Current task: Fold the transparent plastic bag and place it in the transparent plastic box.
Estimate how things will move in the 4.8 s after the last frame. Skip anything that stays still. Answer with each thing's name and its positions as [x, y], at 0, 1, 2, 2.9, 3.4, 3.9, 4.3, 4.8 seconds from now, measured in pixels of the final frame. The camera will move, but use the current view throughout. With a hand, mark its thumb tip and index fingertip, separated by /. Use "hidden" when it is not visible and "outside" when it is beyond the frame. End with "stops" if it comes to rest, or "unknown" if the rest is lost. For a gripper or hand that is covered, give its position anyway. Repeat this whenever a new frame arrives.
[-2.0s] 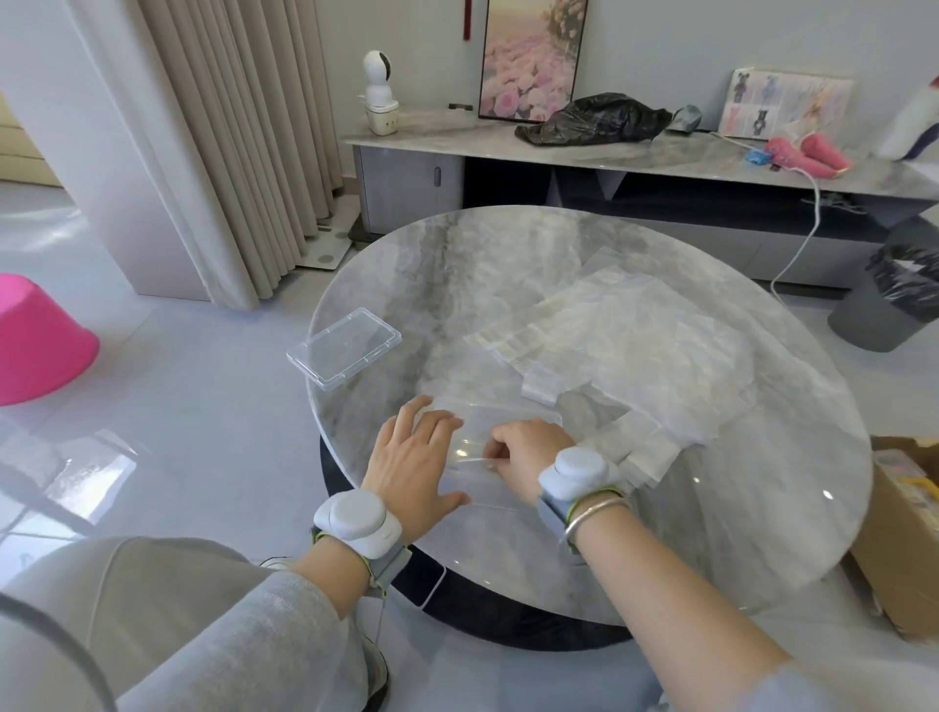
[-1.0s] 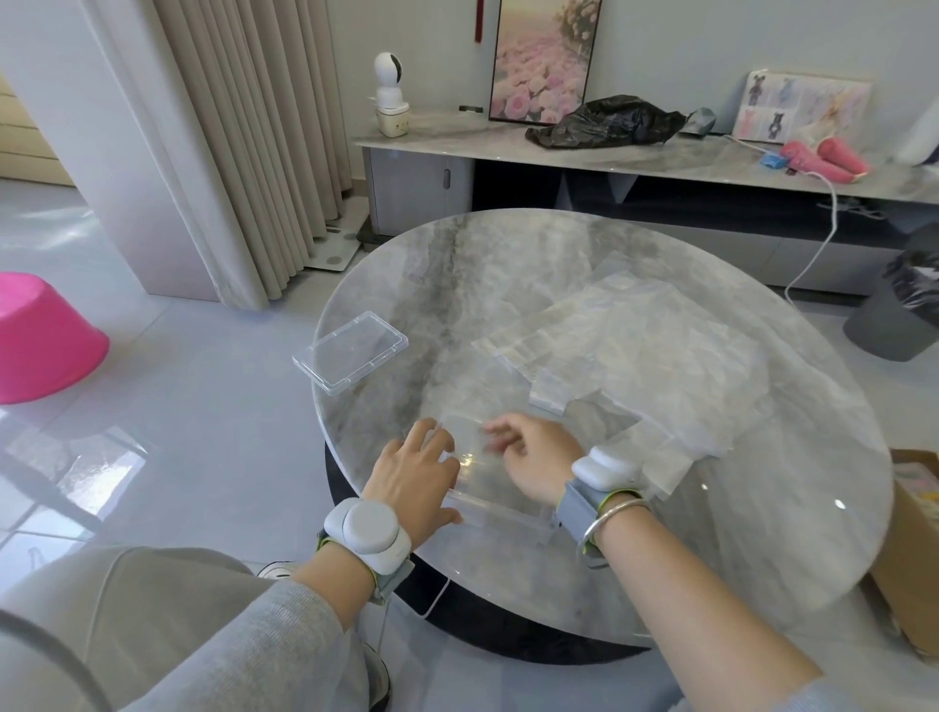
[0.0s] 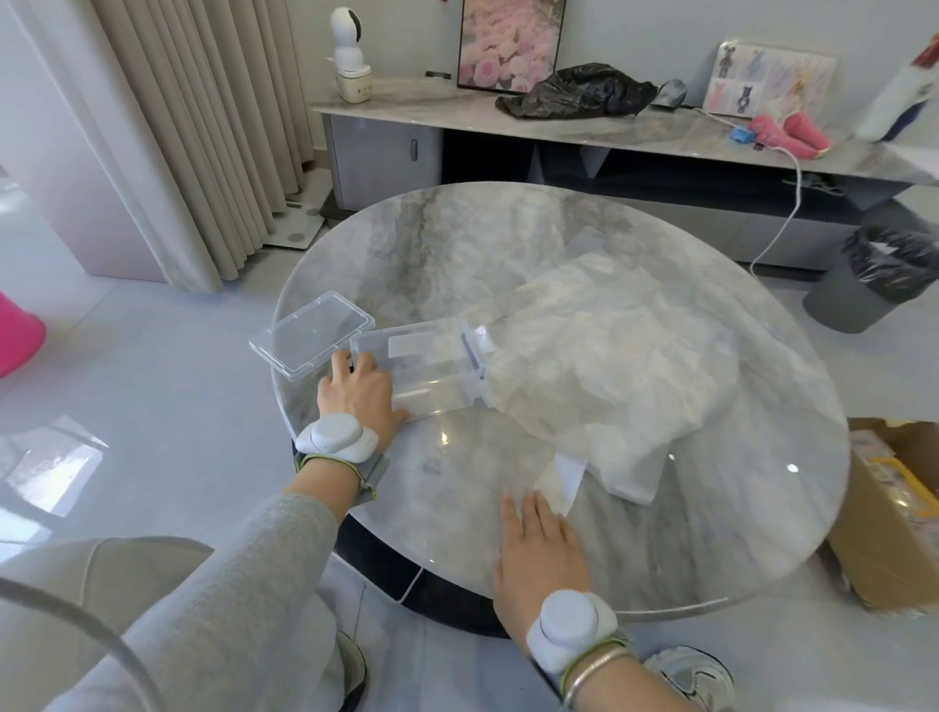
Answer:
transparent plastic bag: [609, 426] [595, 432] [589, 463] [587, 472] [580, 480] [587, 490] [584, 489] [553, 476]
left hand: [409, 406]/[384, 387] [457, 457]/[455, 400] [499, 529]/[509, 481] [486, 513]/[503, 483] [513, 540]/[511, 506] [517, 543]/[523, 490] [531, 521]/[537, 483] [467, 457]/[479, 459]
right hand: [500, 614]/[512, 527] [609, 496]/[615, 453] [580, 519]/[638, 498] [548, 529]/[573, 529] [537, 536]/[584, 525] [545, 532]/[574, 535] [545, 516]/[564, 531] [583, 536]/[554, 485]

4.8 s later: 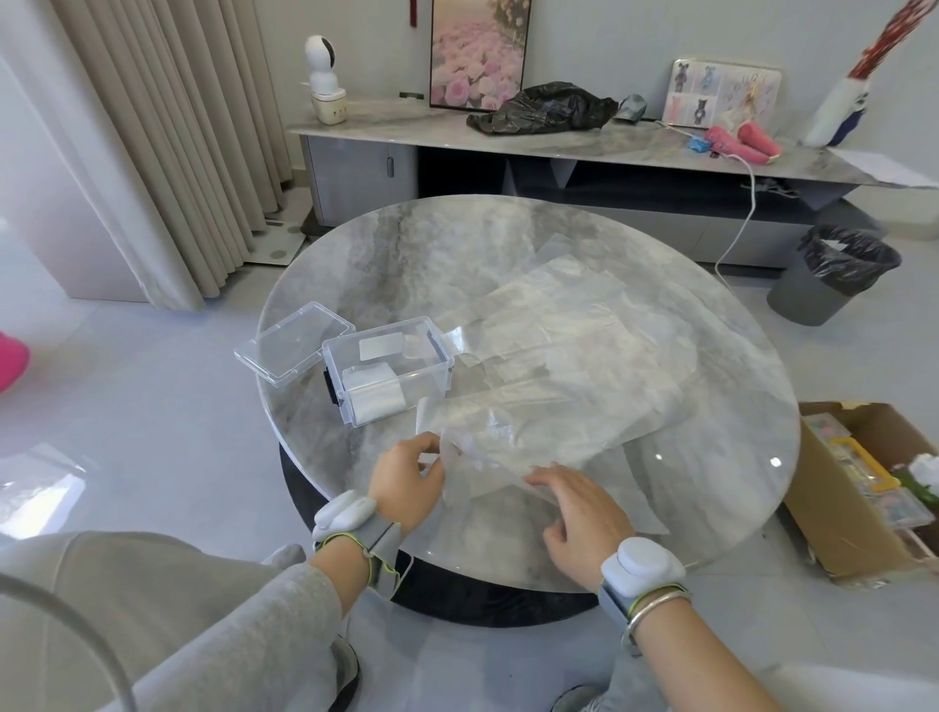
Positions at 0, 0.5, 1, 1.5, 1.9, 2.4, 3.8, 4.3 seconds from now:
transparent plastic box: [389, 368] [389, 368] [389, 368] [389, 368] [394, 364] [405, 390] [402, 421] [409, 425]
small folded plastic bag: [374, 391] [374, 391] [374, 391] [374, 391] [374, 391] [374, 391] [388, 385] [384, 372]
transparent plastic bag: [521, 458] [515, 455] [493, 465] [499, 456] [521, 456] [575, 452] [570, 440] [570, 440]
left hand: [444, 448]/[456, 450] [449, 409]/[441, 384] [445, 455]/[445, 436] [422, 426]/[413, 404] [397, 397]/[392, 356] [396, 419]/[407, 395] [349, 389]/[354, 374] [396, 375]/[382, 359]
right hand: [554, 515]/[526, 470] [549, 498]/[524, 476] [542, 462]/[525, 433] [535, 466]/[545, 425] [518, 496]/[539, 450] [562, 482]/[599, 449] [417, 388]/[409, 372] [421, 380]/[408, 355]

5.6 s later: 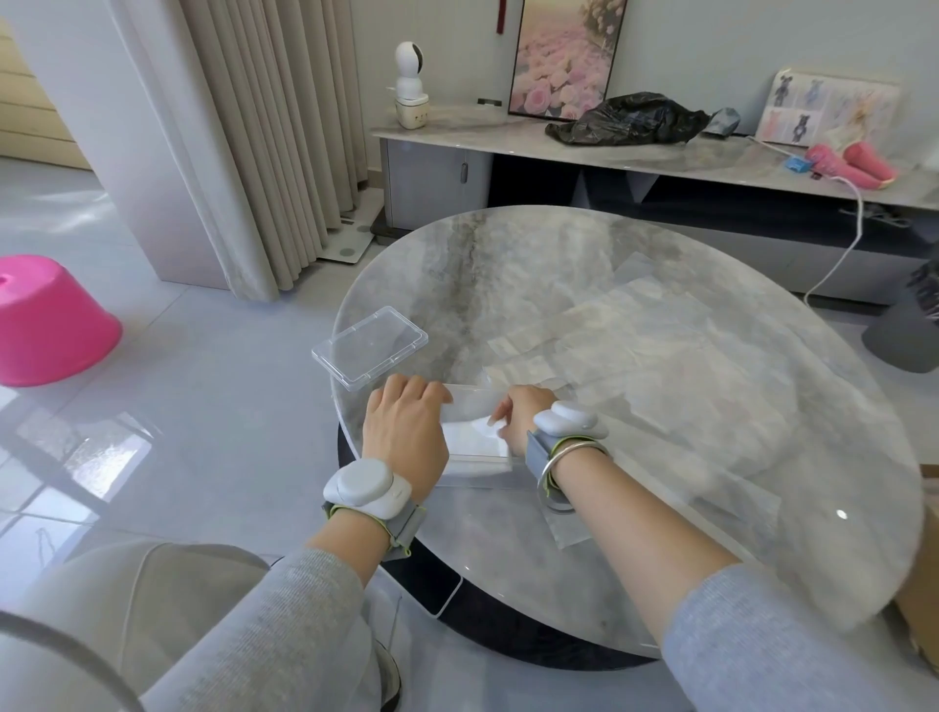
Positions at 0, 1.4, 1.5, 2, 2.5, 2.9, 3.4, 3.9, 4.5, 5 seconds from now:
transparent plastic box: [481, 433] [488, 403] [476, 395] [465, 390] stops
small folded plastic bag: [474, 439] [479, 418] stops
transparent plastic bag: [675, 487] [663, 489] [664, 493] [651, 498] [619, 510] [598, 508] [588, 512] [576, 518] [606, 531] [588, 520]
left hand: [416, 433]/[440, 408] [463, 455]/[457, 439] [450, 443]/[448, 423] [545, 491]/[569, 446] [560, 484]/[528, 432] [523, 509]/[511, 450] [524, 549]/[512, 478] [471, 469]/[484, 448] [551, 533]/[556, 483] [434, 513]/[463, 455]
right hand: [505, 423]/[491, 420] [621, 505]/[627, 461] [614, 514]/[638, 460] [651, 477]/[681, 459] [615, 509]/[625, 513] [600, 524]/[608, 506] [598, 513]/[605, 518] [587, 510]/[595, 514] [625, 555]/[634, 497] [645, 569]/[668, 502]

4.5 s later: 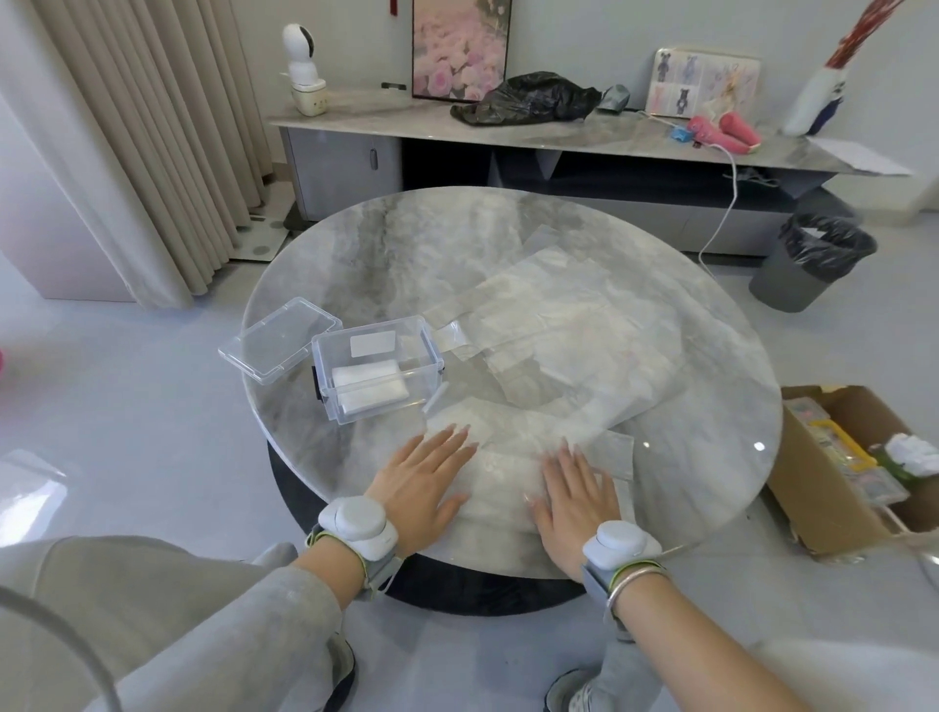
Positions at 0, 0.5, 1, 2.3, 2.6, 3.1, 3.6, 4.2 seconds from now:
transparent plastic bag: [509, 473] [495, 467] [507, 468] [489, 484] [484, 487] [482, 484] [488, 472] [509, 439]
left hand: [468, 487]/[473, 443] [361, 490]/[385, 431] [465, 469]/[474, 426] [452, 477]/[427, 475] [435, 488]/[408, 490] [425, 528]/[406, 497] [448, 514]/[444, 454] [451, 443]/[430, 437]
right hand: [533, 494]/[545, 445] [551, 502]/[574, 444] [533, 509]/[544, 441] [521, 503]/[538, 502] [516, 518]/[531, 509] [516, 539]/[535, 507] [525, 524]/[525, 458] [536, 479]/[549, 429]

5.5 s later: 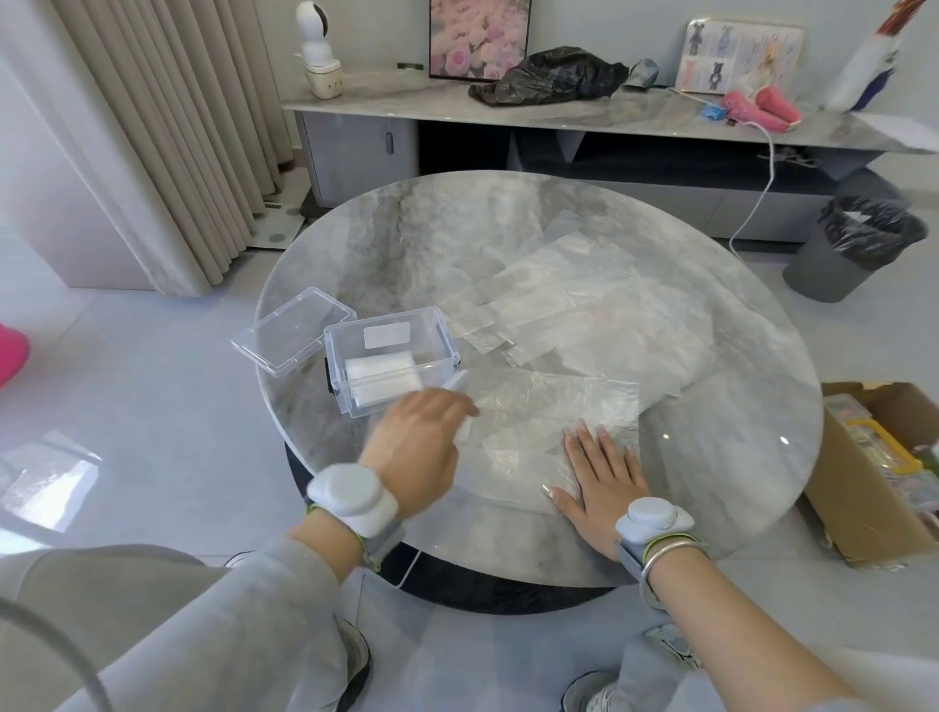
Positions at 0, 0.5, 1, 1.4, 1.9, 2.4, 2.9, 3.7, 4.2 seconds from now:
transparent plastic bag: [531, 437] [522, 447] [526, 448] [528, 448] [533, 443] [526, 455] [522, 459] [533, 477] [521, 482]
left hand: [441, 434]/[475, 402] [464, 486]/[472, 431] [470, 503]/[472, 429] [470, 504]/[473, 432] [483, 474]/[489, 430] [476, 498]/[486, 447] [469, 498]/[489, 451] [491, 489]/[506, 447] [453, 419]/[485, 370]
right hand: [556, 486]/[572, 427] [576, 507]/[594, 441] [565, 519]/[589, 447] [552, 537]/[583, 473] [626, 488]/[639, 454] [651, 493]/[643, 469] [627, 502]/[644, 501] [579, 485]/[578, 479] [555, 443]/[553, 393]

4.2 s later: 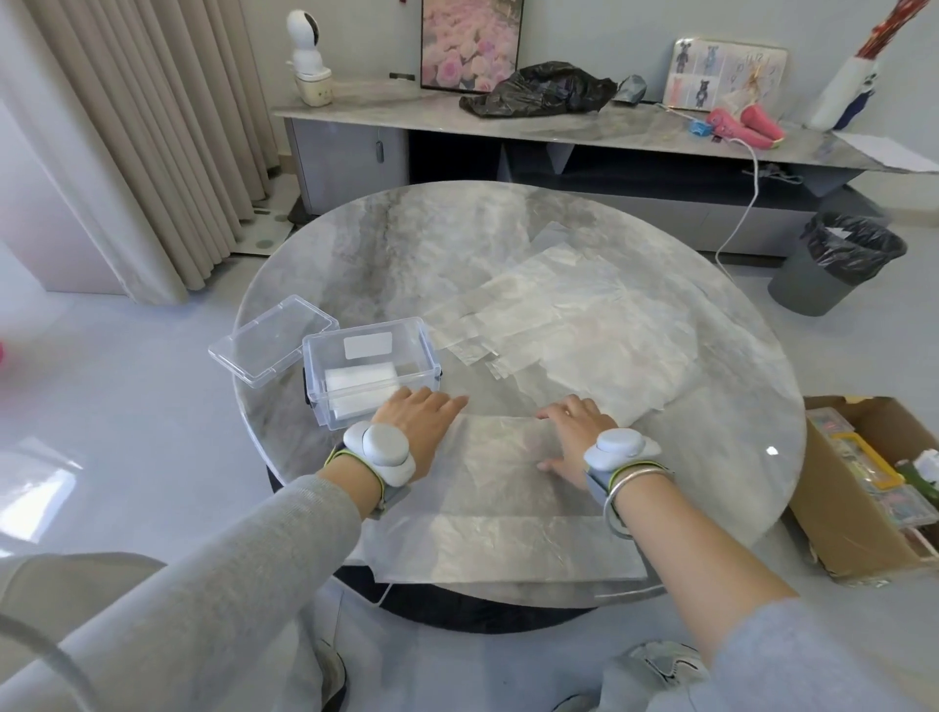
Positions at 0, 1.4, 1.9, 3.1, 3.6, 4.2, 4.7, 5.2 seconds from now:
transparent plastic bag: [502, 496] [481, 519] [498, 524] [498, 521] [470, 514] [496, 518] stops
left hand: [433, 432]/[467, 381] [354, 459]/[376, 451] [448, 501]/[469, 465] [464, 521]/[475, 467] [399, 466]/[369, 412] [476, 557]/[481, 481] [480, 578]/[481, 482] [480, 574]/[489, 483]
right hand: [536, 457]/[535, 406] [612, 514]/[598, 499] [557, 533]/[550, 459] [515, 528]/[551, 474] [517, 529]/[556, 477] [542, 528]/[580, 465] [527, 607]/[506, 543] [532, 556]/[526, 543]

